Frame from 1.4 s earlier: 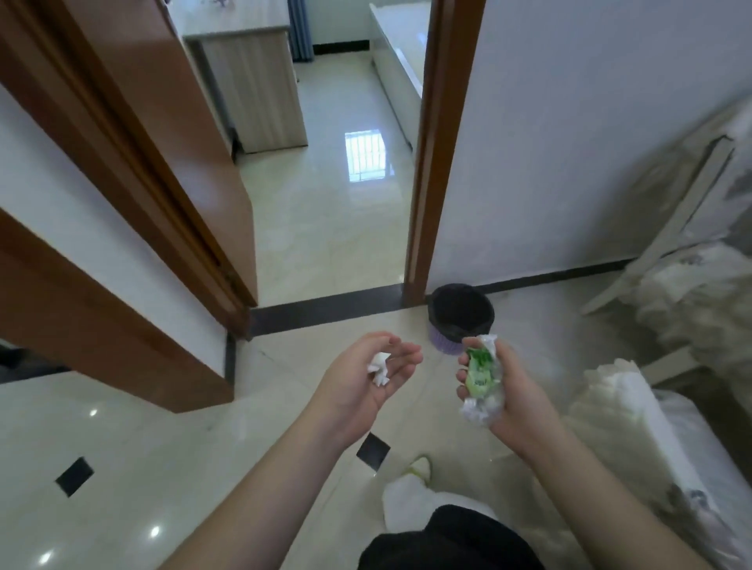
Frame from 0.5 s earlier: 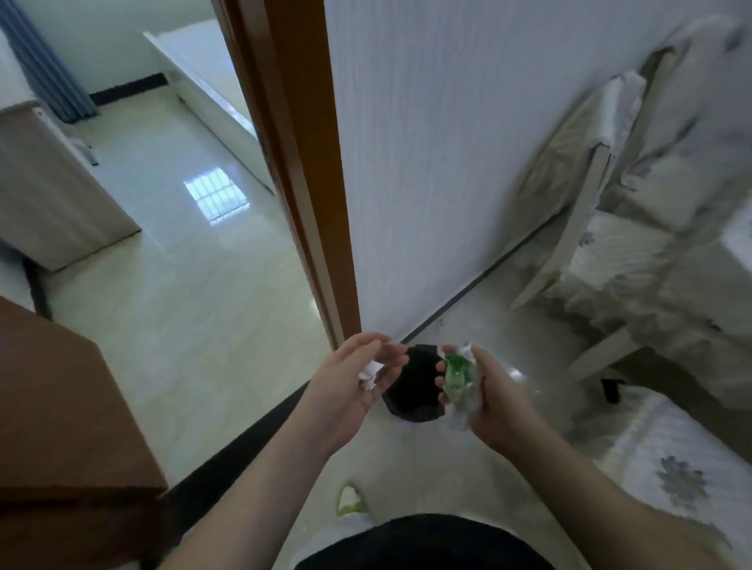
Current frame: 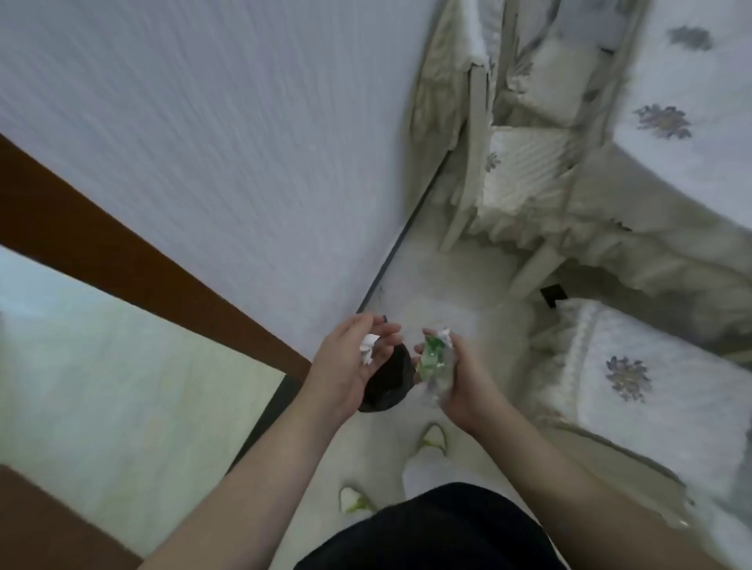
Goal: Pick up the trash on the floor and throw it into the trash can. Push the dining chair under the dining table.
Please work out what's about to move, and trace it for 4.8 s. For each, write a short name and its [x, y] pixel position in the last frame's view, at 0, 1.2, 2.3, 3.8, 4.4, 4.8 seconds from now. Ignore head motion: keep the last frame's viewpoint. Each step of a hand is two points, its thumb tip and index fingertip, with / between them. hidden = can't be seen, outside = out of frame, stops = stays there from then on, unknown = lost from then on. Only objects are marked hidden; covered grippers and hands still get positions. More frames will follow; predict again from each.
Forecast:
green and white plastic wrapper: [436, 362] [385, 369] hidden hidden hidden hidden
left hand: [370, 316]/[382, 322] [369, 359]/[375, 350] [368, 362]/[367, 355] [423, 305]/[411, 249] [352, 363]/[349, 299] [384, 448]/[402, 360]
right hand: [438, 334]/[417, 336] [387, 354]/[381, 361] [390, 352]/[389, 354] [471, 302]/[481, 255] [392, 365]/[435, 303] [432, 468]/[493, 409]

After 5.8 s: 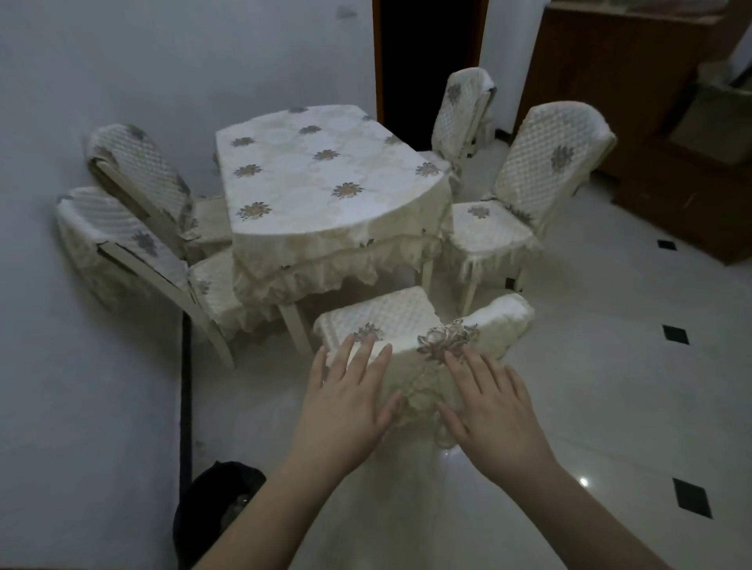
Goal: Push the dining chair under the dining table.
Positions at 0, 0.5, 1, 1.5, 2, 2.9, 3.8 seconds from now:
dining chair with quilted cover: [414, 347] [414, 347] [414, 347] [408, 356] [408, 359] [406, 344] [392, 308]
left hand: [399, 389]/[384, 351] [400, 354]/[397, 313] [421, 320]/[406, 297] [455, 337]/[417, 316] [408, 361]/[394, 346] [400, 323]/[391, 315] [380, 281]/[376, 273]
right hand: [440, 397]/[449, 349] [451, 350]/[457, 311] [454, 320]/[457, 294] [469, 331]/[459, 311] [469, 345]/[462, 325] [460, 311]/[450, 298] [432, 267]/[426, 253]

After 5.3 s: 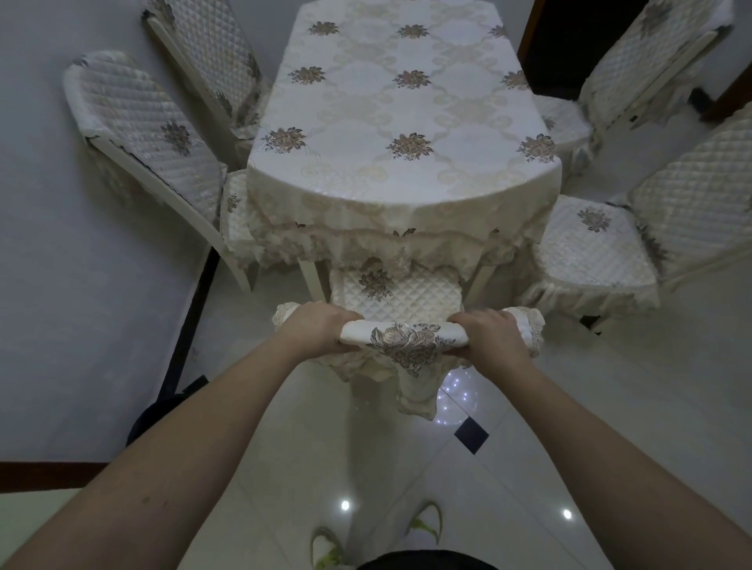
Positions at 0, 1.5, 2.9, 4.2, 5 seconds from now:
dining chair with quilted cover: [404, 329] [407, 309] [405, 329] [360, 289] [360, 289]
left hand: [358, 344]/[360, 329] [361, 318]/[360, 298] [316, 323]/[312, 297] [577, 398]/[584, 349] outside
right hand: [439, 352]/[449, 332] [440, 320]/[448, 300] [443, 312]/[442, 287] [689, 469]/[727, 426] outside

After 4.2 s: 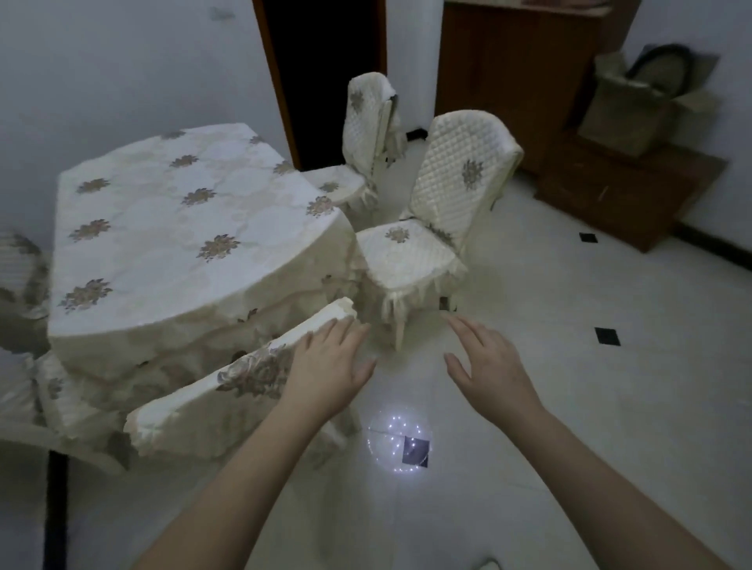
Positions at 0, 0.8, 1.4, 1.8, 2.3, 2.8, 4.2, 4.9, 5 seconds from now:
dining chair with quilted cover: [435, 229] [435, 229] [435, 229] [435, 229] [435, 229] [435, 229] [414, 222] [424, 241] [423, 241]
left hand: [374, 355]/[366, 322] [544, 263]/[524, 241] [544, 202]/[531, 191] [583, 171]/[569, 156] [562, 139]/[549, 128] [527, 109]/[514, 106] [485, 115]/[461, 118] [496, 132]/[488, 142] [499, 140]/[492, 145]
right hand: [450, 354]/[452, 317] [575, 280]/[586, 258] [577, 218]/[589, 201] [612, 181]/[620, 166] [592, 141]/[596, 129] [557, 108]/[559, 99] [468, 110]/[451, 103] [473, 125]/[461, 130] [474, 121]/[464, 129]

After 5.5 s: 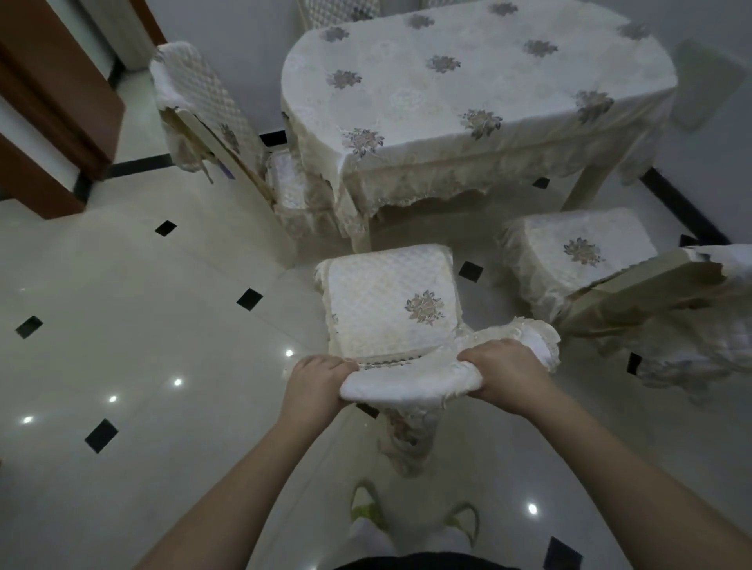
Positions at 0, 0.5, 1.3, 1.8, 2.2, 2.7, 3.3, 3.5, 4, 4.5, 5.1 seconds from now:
dining chair with quilted cover: [402, 347] [425, 346] [455, 308] [456, 283] [451, 264] [447, 244] [448, 235] [445, 234] [453, 247] [449, 234] [447, 230]
left hand: [351, 406]/[353, 384] [365, 383]/[374, 368] [439, 334]/[441, 316] [463, 287]/[455, 275] [451, 250]/[445, 243] [438, 215]/[432, 208] [451, 202]/[441, 194] [447, 204]/[439, 199] [438, 221]/[437, 222] [424, 211]/[430, 211] [421, 204]/[423, 201]
right hand: [459, 386]/[470, 374] [478, 385]/[491, 372] [547, 314]/[550, 304] [552, 267]/[543, 255] [538, 235]/[528, 220] [517, 203]/[507, 190] [520, 187]/[513, 175] [521, 188]/[515, 177] [531, 204]/[523, 199] [522, 188]/[513, 183] [511, 185]/[501, 174]

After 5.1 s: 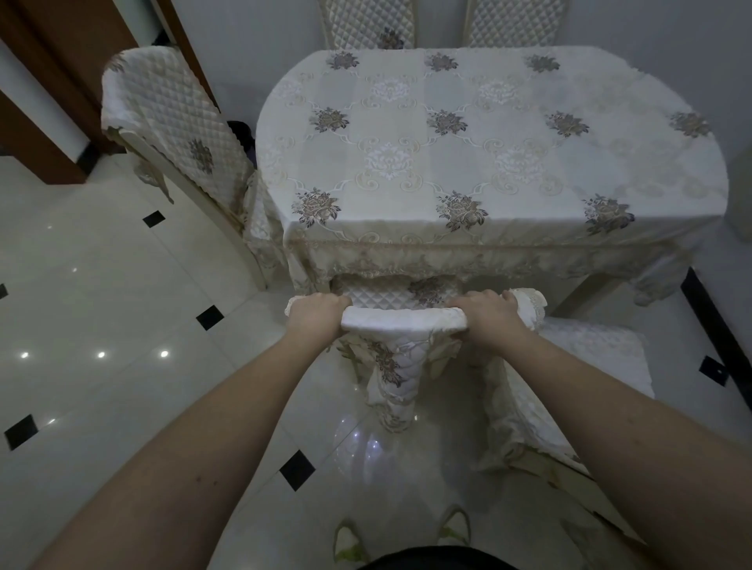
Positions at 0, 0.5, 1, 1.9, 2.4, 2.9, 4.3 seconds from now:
dining chair with quilted cover: [399, 326] [400, 326] [412, 345] [399, 343] stops
dining chair with quilted cover: [593, 364] [593, 364] [593, 364] [593, 364] [593, 364] [745, 540] [673, 432]
left hand: [336, 322]/[339, 320] [341, 323]/[342, 313] [366, 361]/[365, 312] [674, 559]/[694, 493] outside outside outside
right hand: [448, 332]/[443, 309] [448, 332]/[446, 311] [479, 358]/[488, 307] outside outside outside outside

